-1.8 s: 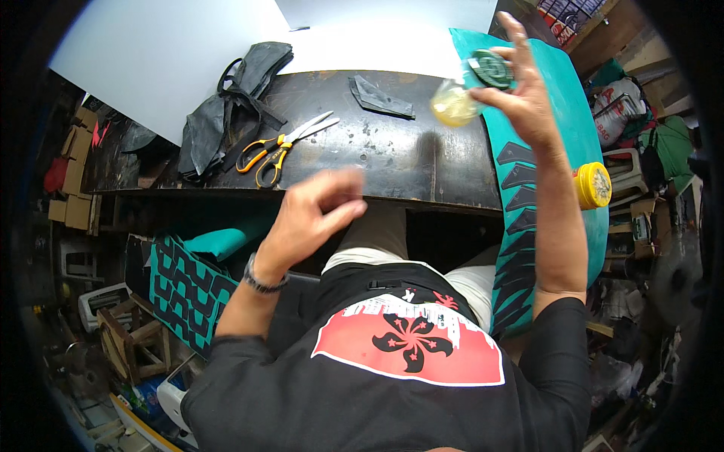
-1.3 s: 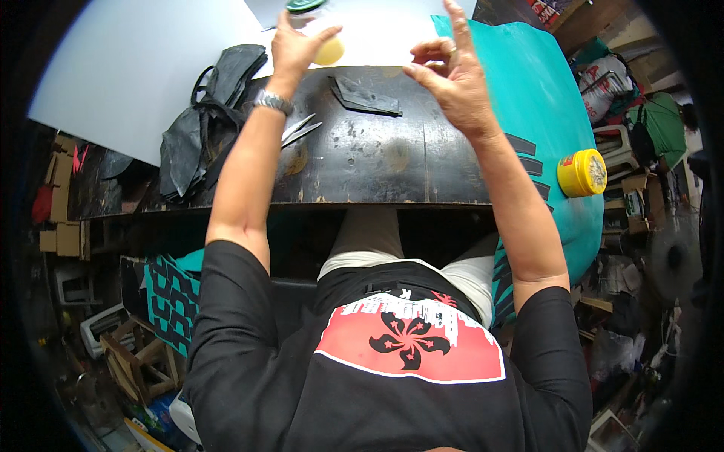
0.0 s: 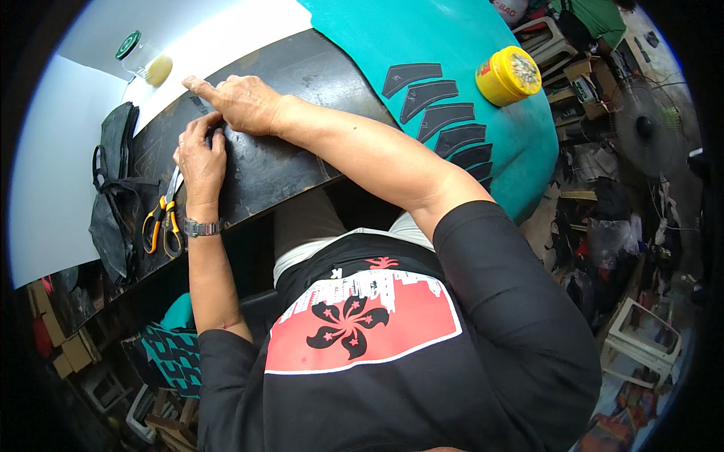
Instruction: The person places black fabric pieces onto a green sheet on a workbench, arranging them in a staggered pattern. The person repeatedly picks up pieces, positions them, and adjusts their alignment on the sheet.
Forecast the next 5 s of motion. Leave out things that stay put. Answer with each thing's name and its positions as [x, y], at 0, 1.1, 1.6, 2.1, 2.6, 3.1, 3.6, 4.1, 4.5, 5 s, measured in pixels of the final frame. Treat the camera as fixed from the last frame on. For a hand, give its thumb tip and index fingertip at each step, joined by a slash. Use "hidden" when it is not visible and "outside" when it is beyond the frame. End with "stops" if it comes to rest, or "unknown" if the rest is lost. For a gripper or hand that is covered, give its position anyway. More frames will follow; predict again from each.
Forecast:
curved black fabric piece: [215, 121] [383, 39] [392, 52] stops
curved black fabric piece: hidden [228, 108] [228, 108] [228, 108] [228, 108] [228, 108] [228, 108] [229, 100] [271, 28] [371, 21]
left hand: [217, 131]/[215, 116] [354, 55]/[354, 55] [368, 65]/[360, 60] [368, 68]/[358, 61] [362, 71]/[345, 46] [378, 115]/[366, 77] [236, 125]/[233, 114] [241, 123]/[244, 113] [243, 113]/[240, 112] [364, 41]/[352, 36]
right hand: [219, 113]/[190, 80] [391, 29]/outside [395, 43]/[374, 7] [395, 48]/[375, 10] [406, 31]/outside [351, 21]/outside [268, 93]/[256, 32] [249, 101]/[231, 58] [311, 13]/outside [400, 10]/outside

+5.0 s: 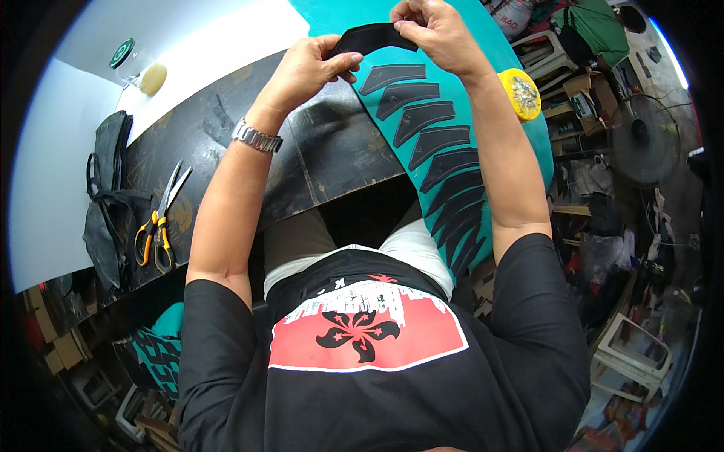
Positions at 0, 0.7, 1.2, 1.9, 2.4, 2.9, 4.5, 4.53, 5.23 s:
curved black fabric piece: [369, 38] [353, 89] [356, 205] [384, 40] [379, 52] [378, 54] stops
left hand: [360, 60]/[349, 53] [315, 140]/[310, 138] [332, 247]/[324, 193] [355, 53]/[349, 44] [349, 60]/[340, 49] [348, 64]/[339, 51] [343, 100]/[361, 75] [342, 101]/[361, 76] [206, 165]/[208, 152]
right hand: [399, 28]/outside [389, 73]/[388, 4] [401, 169]/[400, 130] [407, 35]/outside [399, 47]/[397, 20] [395, 50]/[393, 23] [334, 34]/[341, 8] [343, 33]/[352, 8] [237, 152]/[202, 110]

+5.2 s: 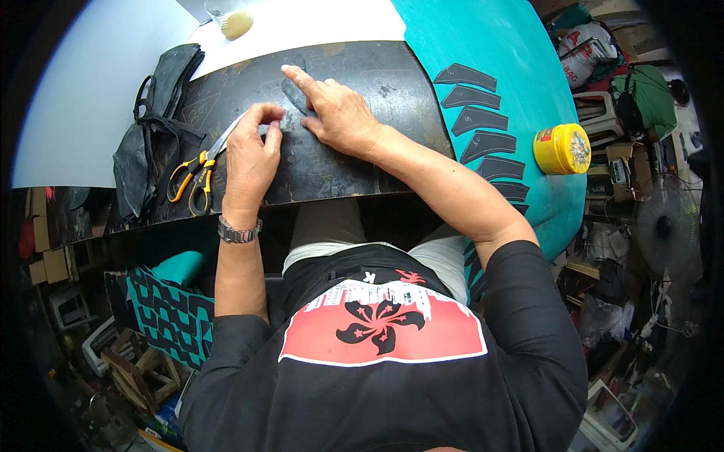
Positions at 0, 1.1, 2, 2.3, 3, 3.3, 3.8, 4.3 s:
curved black fabric piece: [296, 93] [317, 86] [451, 35] [462, 44] [452, 54] stops
left hand: [276, 123]/[280, 111] [312, 107]/[305, 107] [410, 65]/[401, 41] [428, 54]/[423, 52] [422, 61]/[413, 48] [424, 62]/[413, 51] [434, 102]/[428, 60] [436, 105]/[419, 69]
right hand: [307, 120]/[287, 68] [339, 108]/[341, 40] [479, 35]/outside [479, 44]/[485, 13] [464, 55]/[467, 29] [466, 54]/[467, 26] [427, 15]/outside [442, 16]/outside

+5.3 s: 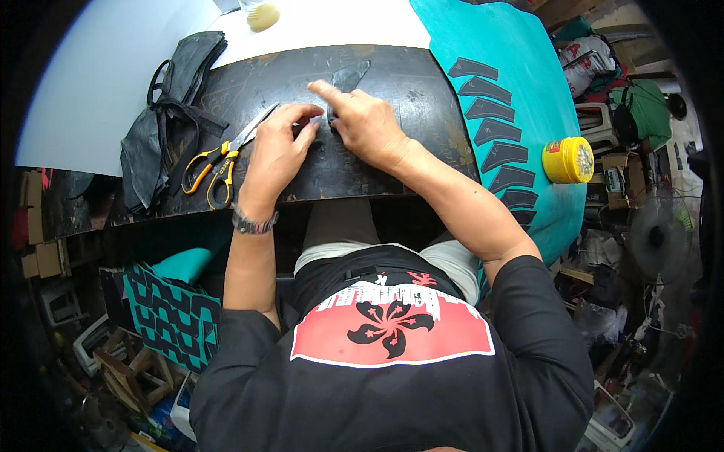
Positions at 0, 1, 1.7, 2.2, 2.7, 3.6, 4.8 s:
curved black fabric piece: [346, 81] [364, 87] [354, 104] [424, 80] [471, 38] [450, 53] [451, 52]
curved black fabric piece: hidden hidden hidden [380, 97] [291, 113] stops
left hand: [310, 125]/[312, 112] [338, 102]/[333, 87] [348, 110]/[340, 92] [350, 84]/[349, 72] [388, 55]/[388, 31] [433, 51]/[423, 34] [436, 54]/[428, 40]
right hand: [338, 118]/[315, 82] [354, 108]/[362, 58] [360, 106]/[364, 61] [449, 52]/[462, 22] [500, 29]/[517, 7] [475, 49]/[488, 33] [477, 52]/[485, 33]

